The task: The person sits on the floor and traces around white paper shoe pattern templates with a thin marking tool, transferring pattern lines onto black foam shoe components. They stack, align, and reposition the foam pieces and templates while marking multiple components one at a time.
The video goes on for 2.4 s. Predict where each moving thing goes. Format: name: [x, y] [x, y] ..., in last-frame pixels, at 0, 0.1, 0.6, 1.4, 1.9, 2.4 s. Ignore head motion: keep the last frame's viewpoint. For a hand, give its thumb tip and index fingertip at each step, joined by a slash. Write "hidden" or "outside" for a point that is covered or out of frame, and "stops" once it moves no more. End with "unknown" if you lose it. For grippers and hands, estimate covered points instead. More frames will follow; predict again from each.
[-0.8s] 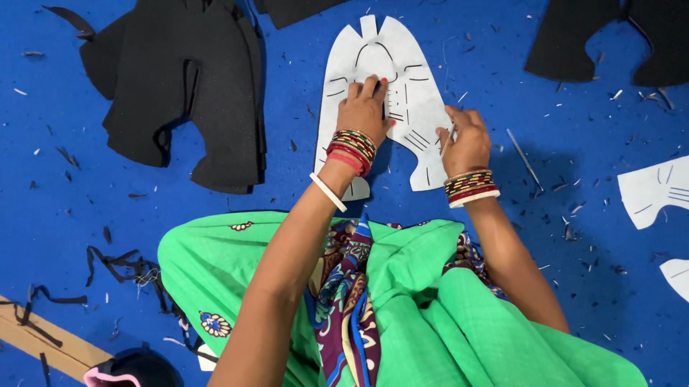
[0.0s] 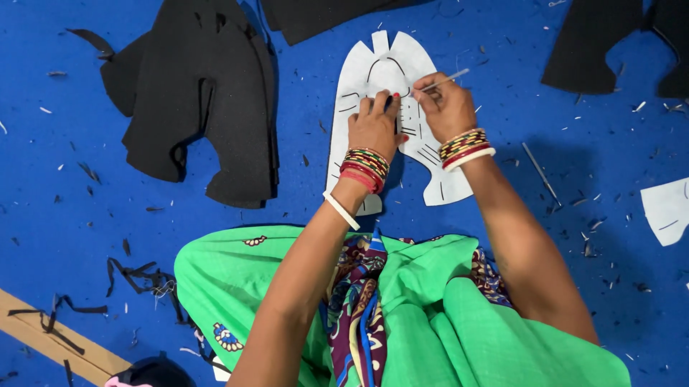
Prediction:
thin silver marking pen: [441, 82] [432, 84] [430, 77] [442, 72] [457, 71] [413, 53]
right hand: [416, 92]/[417, 86] [411, 93]/[413, 88] [417, 87]/[418, 84] [425, 84]/[427, 81] [440, 82]/[441, 78] [395, 64]/[397, 61]

